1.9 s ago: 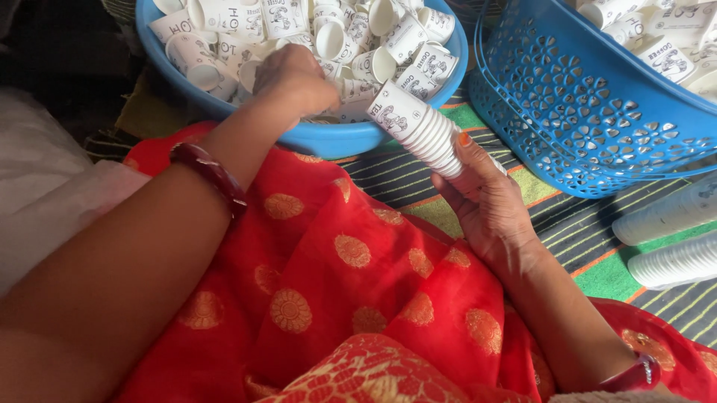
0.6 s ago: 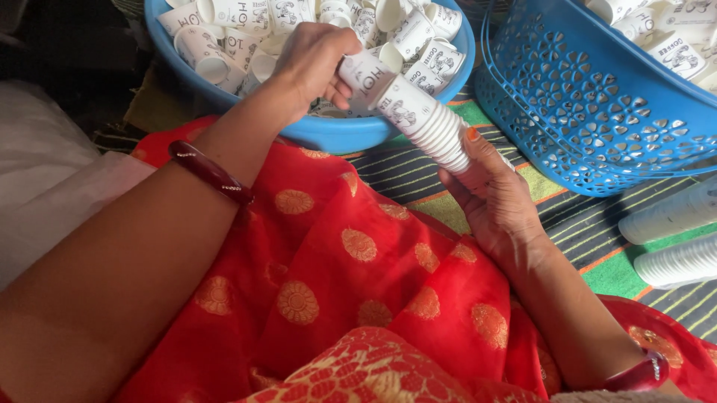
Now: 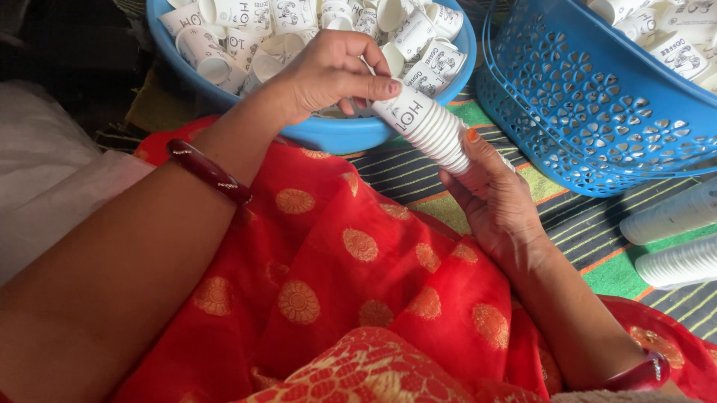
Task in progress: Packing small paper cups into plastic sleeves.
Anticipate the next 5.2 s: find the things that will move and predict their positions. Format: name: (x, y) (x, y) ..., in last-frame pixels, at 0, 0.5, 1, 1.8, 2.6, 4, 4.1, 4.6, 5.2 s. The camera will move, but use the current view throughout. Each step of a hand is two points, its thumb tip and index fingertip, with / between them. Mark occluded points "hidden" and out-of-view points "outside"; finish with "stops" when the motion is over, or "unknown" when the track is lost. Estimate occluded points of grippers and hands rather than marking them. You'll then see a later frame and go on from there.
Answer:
stack of nested white paper cups: (443, 135) (442, 132) (441, 133) (439, 131) (439, 130) (454, 117) (453, 116) (446, 117) (447, 118)
white printed paper cup: hidden hidden hidden (355, 53) (355, 32) (421, 75) (419, 75) (412, 79) (412, 79)
left hand: (393, 84)/(385, 79) (337, 109)/(317, 89) (328, 111)/(319, 100) (369, 78)/(340, 15) (380, 34)/outside (368, 82)/(359, 59) (358, 88)/(350, 64) (351, 62)/(349, 59) (376, 62)/(386, 59)
right hand: (474, 138)/(461, 138) (479, 133)/(462, 133) (476, 135)/(459, 134) (474, 133)/(457, 135) (474, 131)/(457, 133) (495, 127)/(478, 124) (496, 128)/(477, 125) (491, 128)/(473, 128) (489, 127)/(471, 128)

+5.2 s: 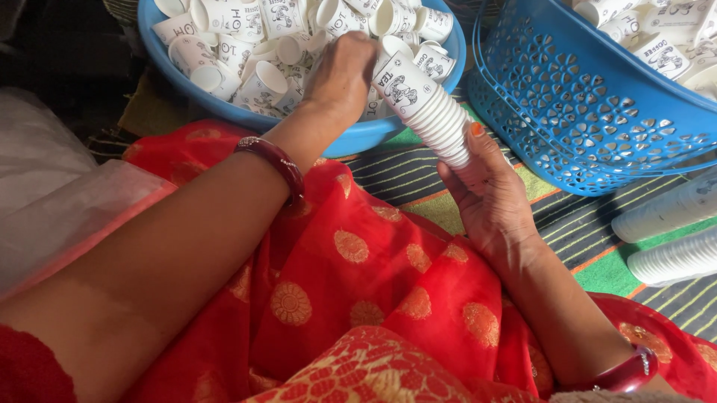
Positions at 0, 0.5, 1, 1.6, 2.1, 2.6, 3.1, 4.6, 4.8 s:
stack of nested white paper cups: (439, 122) (439, 122) (437, 121) (436, 124) (440, 121) (453, 115) (445, 118) stops
white printed paper cup: hidden hidden (343, 17) (387, 57) (410, 84) (423, 71) (412, 76) (410, 81) hidden
white printed paper cup: hidden hidden hidden hidden hidden hidden hidden (378, 45) (405, 73)
left hand: (369, 67)/(378, 64) (358, 79)/(356, 42) (377, 6)/(358, 0) (380, 8)/(396, 35) (425, 52)/(413, 61) (354, 53)/(341, 50) (362, 110)/(350, 97) (395, 25)/(380, 19) (412, 41)/(397, 39)
right hand: (481, 131)/(464, 131) (480, 131)/(463, 131) (478, 131)/(461, 130) (479, 131)/(462, 133) (482, 132)/(468, 133) (491, 128)/(478, 126) stops

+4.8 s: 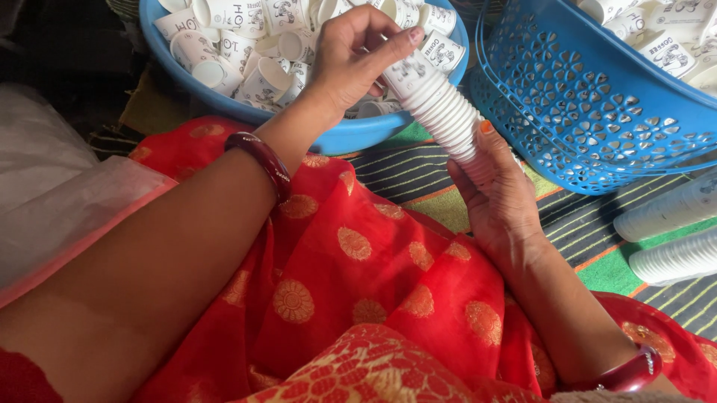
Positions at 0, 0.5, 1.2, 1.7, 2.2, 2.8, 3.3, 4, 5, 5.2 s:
white printed paper cup: hidden hidden hidden hidden hidden (372, 48) (379, 32) (398, 58) (408, 62) (409, 62)
left hand: (416, 39)/(400, 38) (374, 97)/(378, 93) (376, 91)/(385, 70) (376, 90)/(389, 73) (388, 77)/(383, 57) (365, 45)/(368, 47) (377, 40)/(365, 4) (370, 2)/outside (368, 121)/(364, 107) (380, 108)/(364, 92)

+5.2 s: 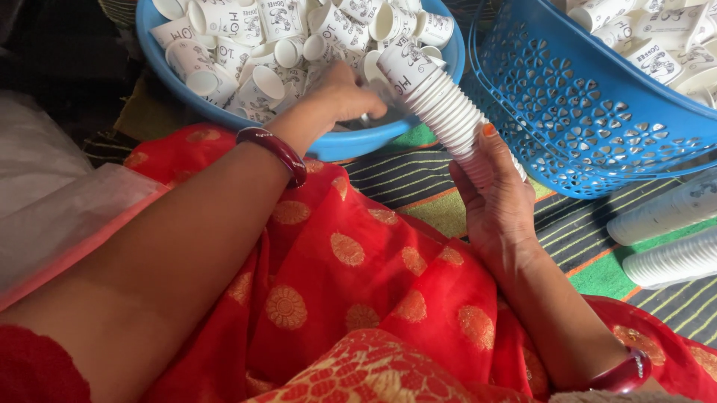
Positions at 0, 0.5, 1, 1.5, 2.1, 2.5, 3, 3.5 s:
stack of nested white paper cups: (448, 114) (448, 112) (447, 112) (441, 107) (421, 113) (430, 168) stops
white printed paper cup: hidden (367, 36) (388, 42) (392, 49) (411, 47) (447, 147) (445, 146) (441, 148)
left hand: (378, 112)/(363, 96) (375, 21)/(368, 26) (402, 44)/(392, 26) (391, 41)/(397, 26) (414, 79)/(420, 24) (437, 170)/(464, 122) (315, 181)/(285, 183) (36, 285)/(19, 263)
right hand: (492, 134)/(483, 135) (491, 132)/(483, 133) (486, 131)/(481, 133) (467, 152)/(469, 131) (414, 183)/(430, 163) (398, 194)/(433, 143) (413, 168)/(446, 118) (410, 172)/(444, 122)

